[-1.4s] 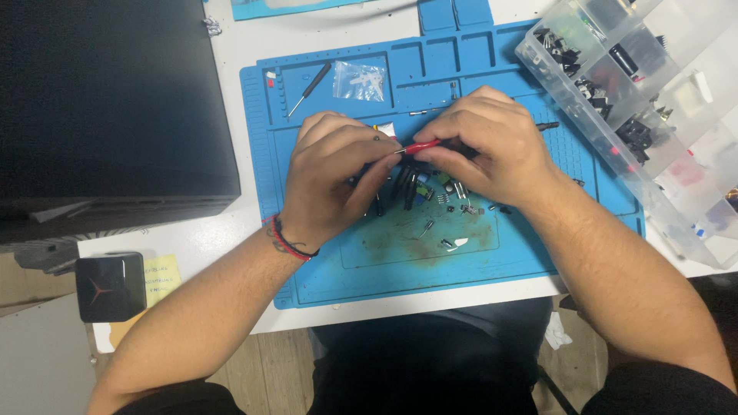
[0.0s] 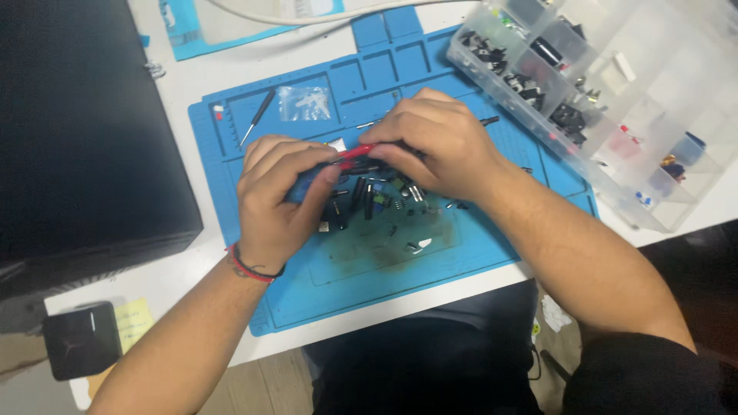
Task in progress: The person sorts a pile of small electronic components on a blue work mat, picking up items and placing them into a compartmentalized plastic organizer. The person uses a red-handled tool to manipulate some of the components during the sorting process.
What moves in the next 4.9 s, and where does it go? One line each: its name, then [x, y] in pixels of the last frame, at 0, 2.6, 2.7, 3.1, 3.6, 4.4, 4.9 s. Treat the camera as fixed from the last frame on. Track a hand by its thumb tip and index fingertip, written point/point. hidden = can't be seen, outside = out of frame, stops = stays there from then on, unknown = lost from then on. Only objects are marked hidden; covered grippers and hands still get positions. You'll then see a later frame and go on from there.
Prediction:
left hand: [335, 164]/[334, 159] [347, 169]/[352, 165] [346, 168]/[352, 164] [351, 175]/[341, 151] [338, 169]/[337, 149] [341, 162]/[333, 155] [351, 166]/[340, 157]
right hand: [371, 149]/[365, 140] outside/[597, 35] [500, 51]/[501, 55] [357, 170]/[361, 164] [382, 130]/[384, 125] [360, 160]/[366, 155] [365, 156]/[371, 147]

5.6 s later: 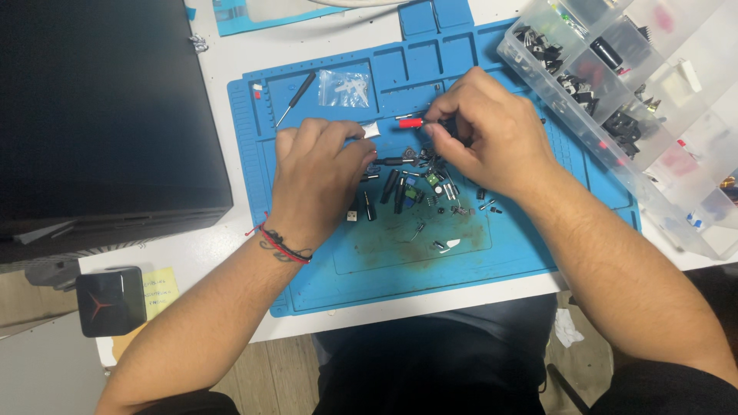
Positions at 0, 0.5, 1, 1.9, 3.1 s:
red banana plug: [411, 123] [426, 151] hidden hidden hidden
left hand: [370, 152]/[368, 155] [389, 161]/[387, 160] [388, 167]/[389, 157] [387, 165]/[387, 158] [387, 168]/[384, 152]
right hand: [434, 124]/[438, 120] [438, 131]/[469, 144] [424, 137]/[455, 156] [404, 166]/[399, 164] [396, 163]/[393, 157]

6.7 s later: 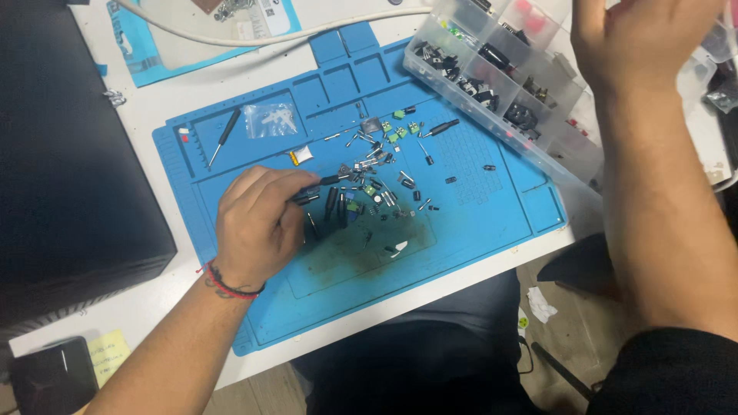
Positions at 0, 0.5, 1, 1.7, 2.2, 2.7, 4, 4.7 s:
short black wire: hidden hidden hidden hidden [302, 176] [327, 179] [367, 136] [648, 167]
left hand: [279, 200]/[311, 181] [245, 208]/[282, 225] [223, 189]/[261, 207] [282, 182]/[271, 178] [280, 190]/[276, 193] [311, 188]/[314, 183] [317, 197]/[306, 175] [316, 195]/[311, 191]

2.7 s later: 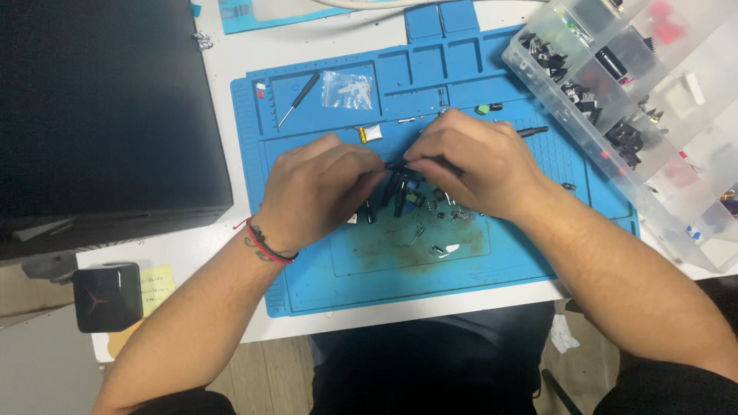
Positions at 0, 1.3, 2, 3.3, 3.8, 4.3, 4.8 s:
short black wire: [395, 166] [460, 131] outside outside outside hidden hidden
left hand: [377, 172]/[381, 168] [381, 183]/[375, 158] [380, 181]/[375, 174] [381, 180]/[376, 182] [379, 181]/[376, 182] [379, 180]/[375, 174] [332, 150]/[349, 140]
right hand: [413, 160]/[412, 156] [493, 134]/[489, 132] outside outside outside outside outside

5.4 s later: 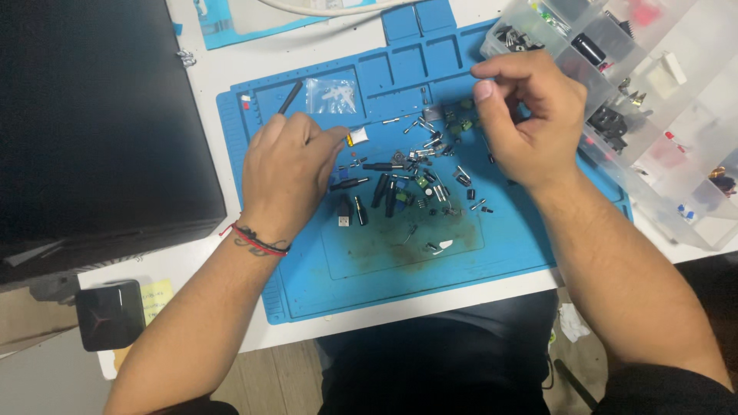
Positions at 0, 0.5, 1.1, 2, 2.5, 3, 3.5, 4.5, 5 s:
small silver battery with yellow tape: [357, 136] [357, 136] [357, 136] [389, 175] [395, 180] [404, 162] [611, 34] hidden hidden
left hand: [337, 144]/[343, 135] [313, 124]/[321, 139] [322, 120]/[314, 152] [379, 176]/[367, 180] [383, 182]/[382, 171] [382, 183]/[381, 173] [379, 182]/[371, 171] [346, 162]/[314, 196] [288, 161]/[310, 183]
right hand: [483, 82]/[478, 74] [474, 87]/[468, 83] [463, 92]/[456, 90] [405, 173]/[401, 165] [402, 170]/[396, 171] [407, 154]/[410, 154] [612, 51]/[620, 40] [464, 137]/[467, 126] [448, 149]/[449, 141]

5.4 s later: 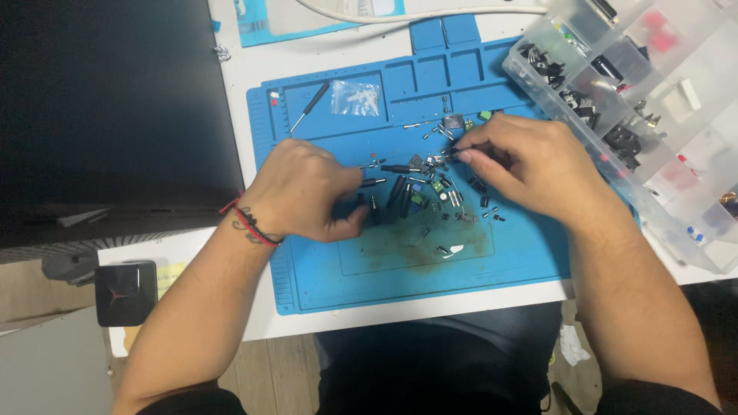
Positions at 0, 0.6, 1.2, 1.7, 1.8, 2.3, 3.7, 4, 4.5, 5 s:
left hand: [361, 207]/[334, 196] [376, 217]/[350, 211] [336, 187]/[327, 180] [344, 178]/[325, 169] [348, 176]/[328, 171] [339, 195]/[325, 188] [338, 176]/[322, 189] [347, 173]/[322, 188] [354, 182]/[329, 188] [360, 168]/[335, 179]

